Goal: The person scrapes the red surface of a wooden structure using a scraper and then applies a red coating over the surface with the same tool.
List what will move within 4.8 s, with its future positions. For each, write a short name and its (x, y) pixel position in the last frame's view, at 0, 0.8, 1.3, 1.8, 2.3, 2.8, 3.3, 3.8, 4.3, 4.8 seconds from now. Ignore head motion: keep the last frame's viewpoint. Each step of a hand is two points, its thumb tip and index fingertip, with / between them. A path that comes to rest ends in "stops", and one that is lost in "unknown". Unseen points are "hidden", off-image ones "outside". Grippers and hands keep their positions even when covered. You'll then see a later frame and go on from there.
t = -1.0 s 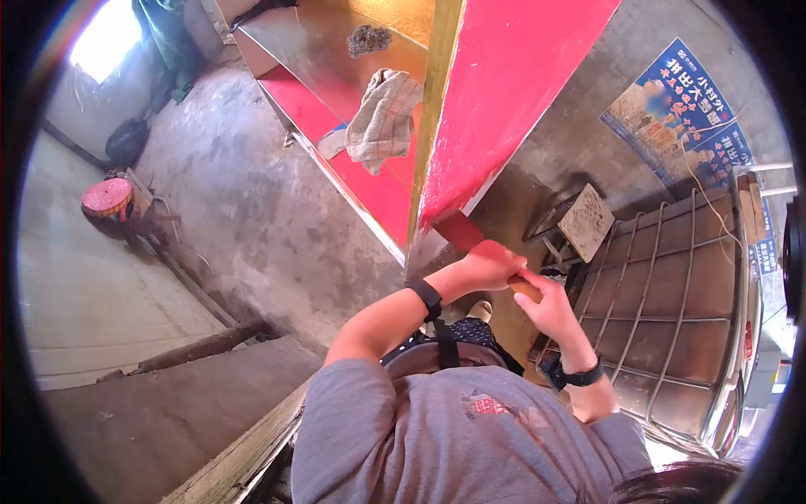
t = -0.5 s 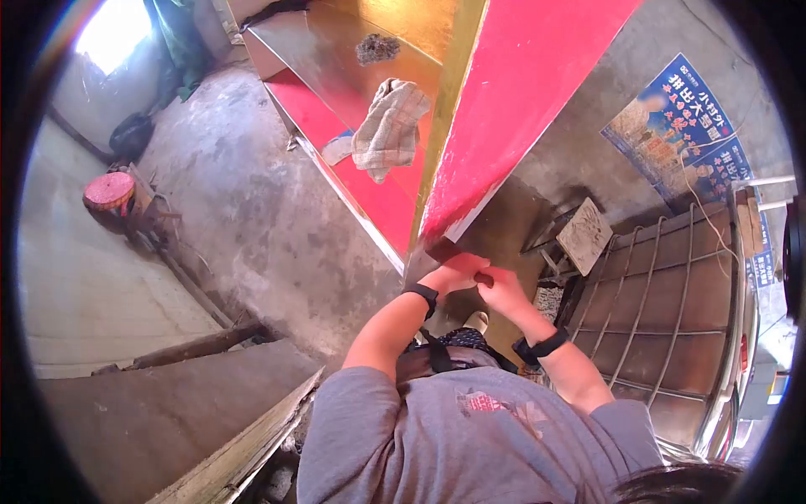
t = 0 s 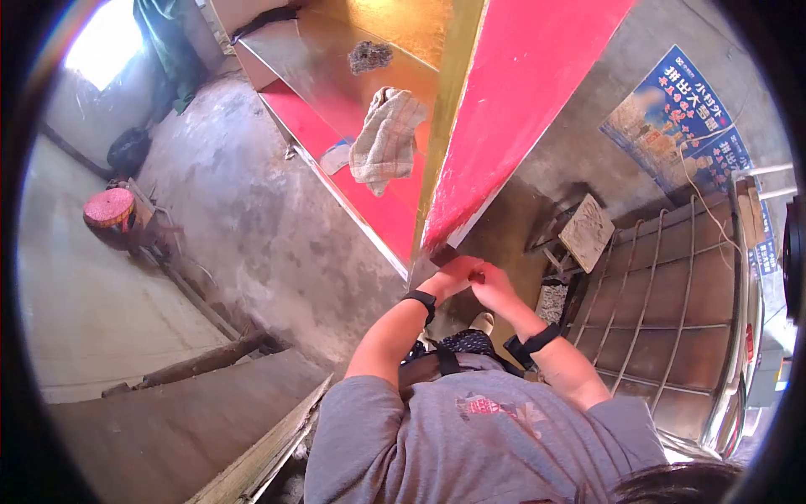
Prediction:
wide-blade scraper with wooden handle: (447, 257) (452, 260) (441, 267) (447, 265) (448, 268) (459, 263) (465, 261) (445, 263) (467, 252) (485, 252)
left hand: (481, 276)/(484, 275) (483, 285)/(489, 280) (470, 301)/(470, 293) (478, 298)/(480, 293) (485, 303)/(489, 295) (507, 321)/(505, 308) (508, 318)/(505, 305) (471, 294)/(474, 288) (494, 283)/(496, 280) (503, 292)/(507, 290)
right hand: (472, 278)/(468, 267) (484, 285)/(479, 278) (469, 292)/(466, 290) (477, 292)/(475, 287) (486, 297)/(484, 296) (515, 323)/(508, 327) (512, 322)/(505, 322) (469, 289)/(464, 286) (496, 278)/(492, 271) (514, 292)/(512, 286)

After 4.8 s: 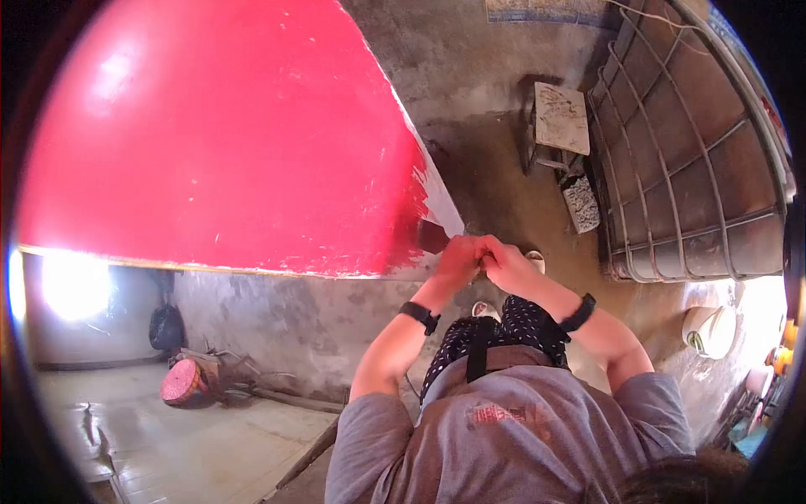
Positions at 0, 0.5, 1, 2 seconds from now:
wide-blade scraper with wooden handle: (436, 239) (437, 230) (437, 217) (434, 225)
left hand: (484, 259)/(486, 254) (486, 250)/(488, 245) (491, 241)/(494, 239) (481, 246)/(484, 243)
right hand: (485, 258)/(479, 253) (485, 247)/(478, 241) (493, 243)/(485, 236) (477, 240)/(470, 237)

